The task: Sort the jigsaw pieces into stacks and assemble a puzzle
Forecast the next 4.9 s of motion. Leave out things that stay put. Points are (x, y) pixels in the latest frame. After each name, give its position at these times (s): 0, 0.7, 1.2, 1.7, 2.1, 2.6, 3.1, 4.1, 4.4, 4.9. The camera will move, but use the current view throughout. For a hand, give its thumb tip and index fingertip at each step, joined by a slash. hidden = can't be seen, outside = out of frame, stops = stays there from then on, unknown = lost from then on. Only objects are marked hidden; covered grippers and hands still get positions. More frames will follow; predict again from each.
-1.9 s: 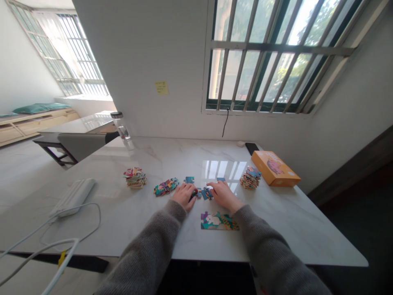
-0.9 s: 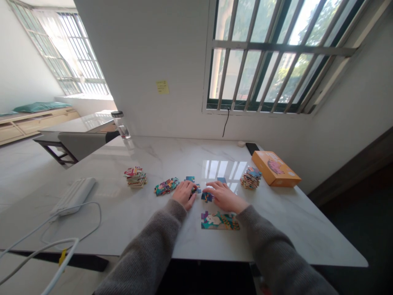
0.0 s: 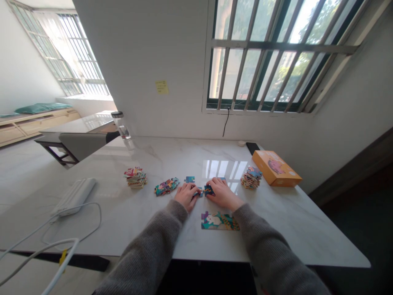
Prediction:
teal patterned edge puzzle piece: (198, 193) (199, 192) (199, 192) (204, 192) (204, 187) (211, 182) (213, 180) (212, 179) (212, 180) (207, 181)
blue edge puzzle piece: (208, 189) (205, 191) (208, 192) (211, 192) (210, 187) (216, 182) stops
left hand: (196, 196)/(200, 194) (197, 196)/(199, 192) (198, 196)/(201, 190) (203, 196)/(205, 193) (204, 192)/(206, 187) (210, 185)/(214, 180) (210, 185)/(214, 182) (216, 192)/(218, 184) (216, 192)/(217, 184) (210, 186)/(212, 180)
right hand: (207, 195)/(206, 186) (204, 196)/(204, 190) (226, 190)/(221, 189) (226, 191)/(220, 189) (225, 191)/(220, 189) (226, 191)/(221, 188) (226, 191)/(221, 188) (222, 186)/(219, 182) stops

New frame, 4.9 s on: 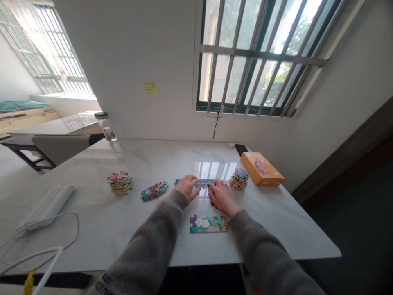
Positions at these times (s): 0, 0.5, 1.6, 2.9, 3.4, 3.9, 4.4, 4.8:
green and indigo puzzle piece: hidden (176, 204) (193, 209) (220, 215) (219, 216) stops
left hand: (199, 188)/(201, 183) (173, 209)/(180, 198) (184, 212)/(189, 205) (217, 236)/(217, 217) (218, 237)/(218, 217) (218, 237)/(218, 217) (215, 237)/(215, 218) (210, 237)/(212, 228)
right hand: (210, 189)/(208, 185) (210, 189)/(208, 185) (196, 211)/(192, 201) (224, 218)/(219, 210) (223, 217)/(218, 211) (223, 217)/(216, 212) (225, 224)/(217, 217) (224, 228)/(215, 221)

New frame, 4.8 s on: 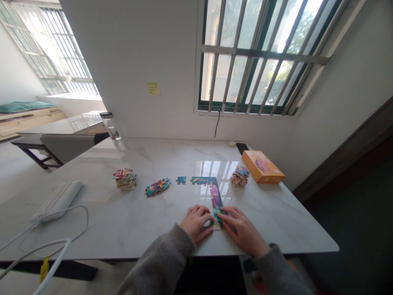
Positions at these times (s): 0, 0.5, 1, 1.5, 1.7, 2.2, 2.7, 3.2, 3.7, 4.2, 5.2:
teal and magenta puzzle piece: hidden hidden hidden hidden hidden hidden hidden hidden (153, 190) (150, 190) (179, 200)
left hand: (211, 231)/(214, 222) (213, 230)/(215, 220) (217, 225)/(220, 209) (217, 202)/(224, 200) (218, 203)/(224, 201) (216, 201)/(223, 199) (196, 186)/(200, 181) (186, 184)/(190, 180) (155, 195)/(155, 183) (154, 192)/(154, 185) (179, 207)/(179, 199)
right hand: (225, 222)/(216, 216) (225, 223)/(216, 216) (224, 224)/(217, 214) (222, 228)/(217, 214) (222, 228)/(217, 214) (223, 228)/(217, 214) (224, 227)/(217, 212) (225, 223)/(219, 209) (224, 218)/(220, 207) (227, 213)/(222, 203) (229, 211)/(224, 201)

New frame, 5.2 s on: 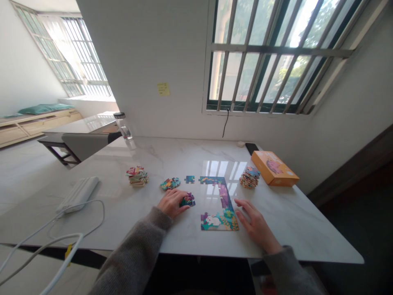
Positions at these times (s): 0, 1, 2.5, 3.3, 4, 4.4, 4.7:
teal and magenta puzzle piece: (188, 199) (209, 210) (216, 211) (215, 199) (216, 198) (214, 197) (212, 197)
left hand: (188, 205)/(188, 198) (211, 218)/(212, 205) (218, 215)/(220, 210) (216, 201)/(219, 198) (214, 203)/(217, 193) (212, 201)/(215, 195) (209, 200)/(212, 195)
right hand: (239, 212)/(234, 201) (216, 216)/(213, 202) (230, 212)/(225, 207) stops

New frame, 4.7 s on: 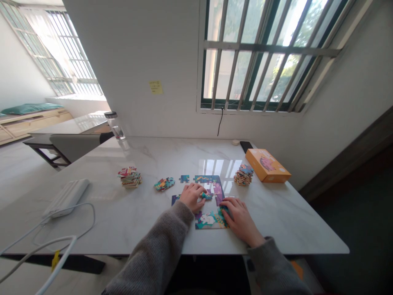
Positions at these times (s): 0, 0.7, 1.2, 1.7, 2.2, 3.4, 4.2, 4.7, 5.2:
teal and magenta puzzle piece: (206, 196) (205, 208) (207, 206) (205, 205) (186, 220) stops
dark navy puzzle piece: (176, 198) (176, 198) (176, 198) (176, 198) (176, 198) (176, 198) (178, 200) (178, 201) (197, 216)
left hand: (203, 199)/(206, 194) (199, 213)/(201, 209) (203, 213)/(202, 210) (202, 213)/(205, 205) (182, 226)/(185, 214) (188, 228)/(191, 222) (175, 207)/(179, 200) (174, 207)/(174, 201) (196, 223)/(193, 220)
right hand: (224, 210)/(220, 206) (224, 210)/(219, 206) (220, 207)/(215, 199) (211, 205)/(206, 197) (214, 207)/(208, 204) (204, 228)/(194, 221) (205, 229)/(195, 222) (205, 229)/(197, 223) (210, 219)/(206, 220)

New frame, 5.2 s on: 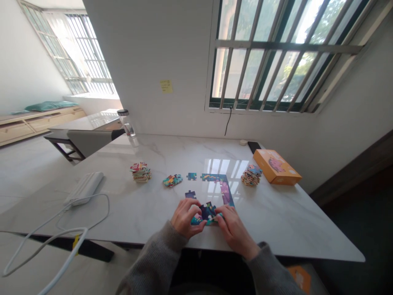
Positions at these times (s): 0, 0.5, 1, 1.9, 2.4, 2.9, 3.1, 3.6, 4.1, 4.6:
dark navy puzzle piece: (208, 211) (217, 219) (213, 212) (214, 216) (216, 220) (206, 207) (203, 204) (200, 174) (196, 179) (197, 175)
left hand: (204, 219)/(201, 216) (213, 230)/(215, 221) (209, 220)/(209, 214) (210, 219)/(214, 207) (211, 226)/(219, 213) (206, 215)/(206, 203) (203, 211)/(201, 199) (201, 181)/(202, 174) (197, 184)/(199, 177) (198, 182)/(197, 174)
right hand: (218, 216)/(214, 217) (223, 209)/(224, 219) (223, 211)/(217, 211) (218, 217)/(218, 220) (217, 213)/(223, 223) (220, 213)/(216, 209) (223, 211)/(217, 204) (221, 212)/(215, 208) (221, 213)/(215, 209) (206, 184)/(202, 175)

